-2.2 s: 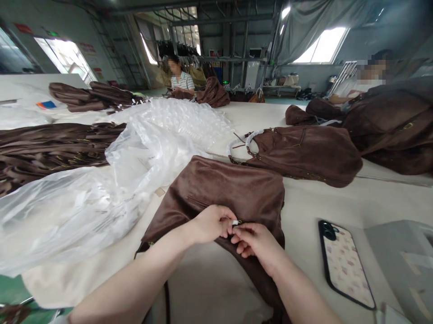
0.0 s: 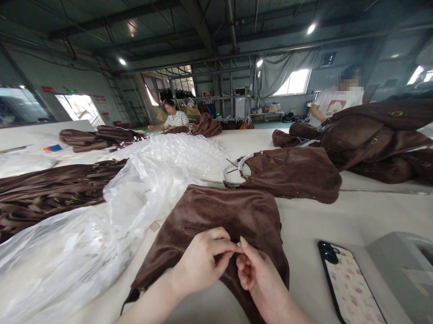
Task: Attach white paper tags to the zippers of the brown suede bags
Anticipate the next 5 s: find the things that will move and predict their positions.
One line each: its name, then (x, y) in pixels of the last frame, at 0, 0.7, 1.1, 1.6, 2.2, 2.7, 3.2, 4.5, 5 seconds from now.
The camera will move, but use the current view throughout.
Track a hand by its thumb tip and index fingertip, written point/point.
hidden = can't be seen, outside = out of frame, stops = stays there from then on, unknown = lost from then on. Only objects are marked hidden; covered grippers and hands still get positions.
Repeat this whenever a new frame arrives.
brown suede bag: (222, 225) (222, 225) (222, 225) (219, 226) (221, 222) (221, 220) (220, 218) (217, 221) (209, 223)
small white paper tag: (238, 246) (234, 250) (235, 249) (226, 248) (240, 252) (240, 252) (242, 243) hidden hidden
left hand: (228, 251)/(242, 254) (230, 248)/(233, 256) (234, 250)/(234, 257) (221, 251)/(220, 256) (232, 240)/(234, 241) (238, 240)/(237, 243) (238, 238)/(238, 240) (219, 218)/(223, 201) (220, 221)/(223, 200)
right hand: (241, 242)/(238, 257) (232, 249)/(229, 261) (243, 260)/(238, 266) (244, 255)/(239, 262) (249, 245)/(244, 244) (251, 239)/(247, 245) (248, 247)/(245, 251) (236, 244)/(233, 241) (235, 234)/(231, 236)

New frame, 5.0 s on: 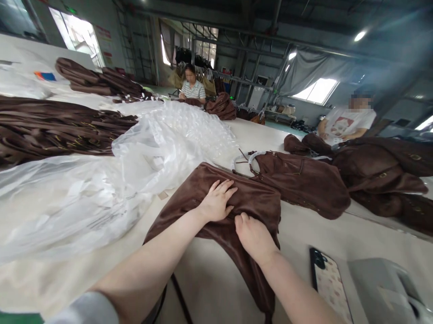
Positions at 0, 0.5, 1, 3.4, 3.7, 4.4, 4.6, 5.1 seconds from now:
brown suede bag: (229, 209) (234, 212) (254, 208) stops
white paper strip: hidden hidden hidden hidden hidden (190, 208) (184, 220) (188, 205)
left hand: (231, 208)/(238, 190) (234, 210)/(239, 193) (239, 204)/(242, 194) (164, 156)/(161, 152) (159, 150)/(156, 146) (178, 209)/(170, 205) (175, 204)/(171, 201) (171, 211)/(168, 205)
right hand: (245, 224)/(240, 224) (256, 233)/(253, 236) (242, 242)/(232, 223) unknown

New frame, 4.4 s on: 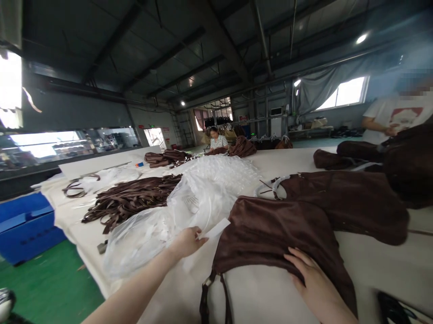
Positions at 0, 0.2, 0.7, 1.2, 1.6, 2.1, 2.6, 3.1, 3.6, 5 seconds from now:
brown suede bag: (279, 234) (279, 234) (279, 234) (279, 234) (279, 234) (281, 231) (269, 226) (271, 230) stops
white paper strip: (211, 233) (208, 244) (208, 231) stops
white paper strip: hidden hidden hidden hidden (182, 227) (174, 265) (190, 274) (190, 265) outside (171, 320)
left hand: (207, 238)/(202, 236) (204, 234)/(202, 232) (203, 241)/(202, 237) (191, 236)/(193, 237) (176, 245)/(175, 251) (172, 288)/(168, 305) (182, 311)/outside (196, 260)/(191, 270) (187, 292)/(179, 305) (192, 280)/(181, 303)
right hand: (296, 273)/(285, 257) (295, 272)/(285, 257) (295, 271)/(286, 257) (243, 283)/(239, 279) (221, 307)/(219, 302) (218, 232)/(218, 232) (202, 264)/(204, 264) (189, 271)/(197, 275) (208, 237)/(209, 238) (197, 253)/(196, 269)

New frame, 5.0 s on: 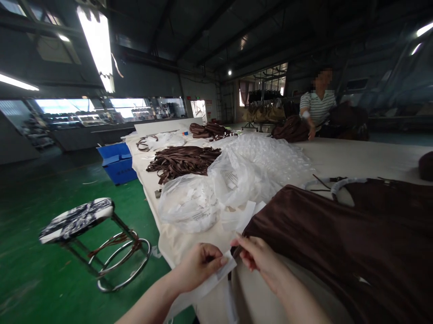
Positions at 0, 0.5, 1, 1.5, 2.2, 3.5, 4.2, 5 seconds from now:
white paper strip: (206, 284) (208, 299) (212, 292) (214, 285) (216, 281) (225, 277) (241, 245) (242, 242)
left hand: (229, 259)/(216, 272) (228, 267)/(207, 281) (227, 267)/(210, 279) (233, 253)/(221, 264) (239, 243)/(236, 251) (243, 236)/(240, 245) (240, 239)/(240, 242) (237, 250)/(244, 246)
right hand: (236, 235)/(231, 247) (224, 258)/(236, 279) (245, 260)/(226, 251) (252, 251)/(236, 239) (255, 246)/(249, 248) (255, 245)/(252, 247) (246, 240)/(246, 250) (246, 234)/(246, 246)

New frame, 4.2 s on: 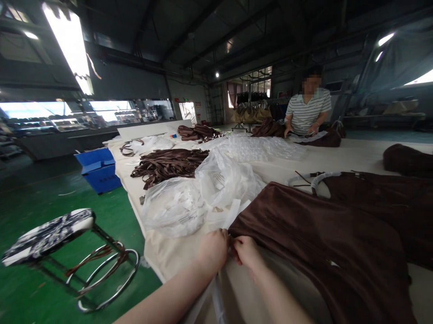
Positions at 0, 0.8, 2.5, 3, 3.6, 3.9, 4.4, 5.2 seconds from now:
brown suede bag: (317, 236) (315, 235) hidden hidden (302, 227) (300, 226) (299, 227) (307, 235)
white paper strip: (226, 245) (226, 242) hidden hidden (222, 240) (222, 239) (223, 240) (196, 276)
left hand: (224, 239)/(226, 242) (222, 250)/(228, 245) unknown

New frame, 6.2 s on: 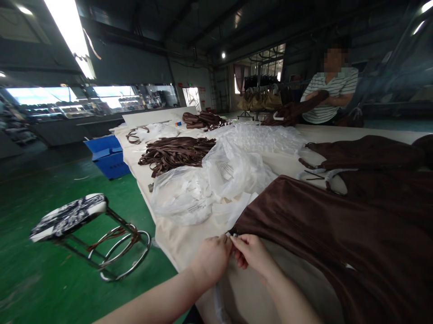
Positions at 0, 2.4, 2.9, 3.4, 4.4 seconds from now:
brown suede bag: (326, 230) (298, 214) (304, 251) (298, 255) (298, 255)
left hand: (229, 251)/(231, 252) outside/(400, 314) (248, 191)/(251, 191) (235, 176)/(236, 182) (242, 229)/(239, 237)
right hand: (230, 236)/(234, 250) outside unknown

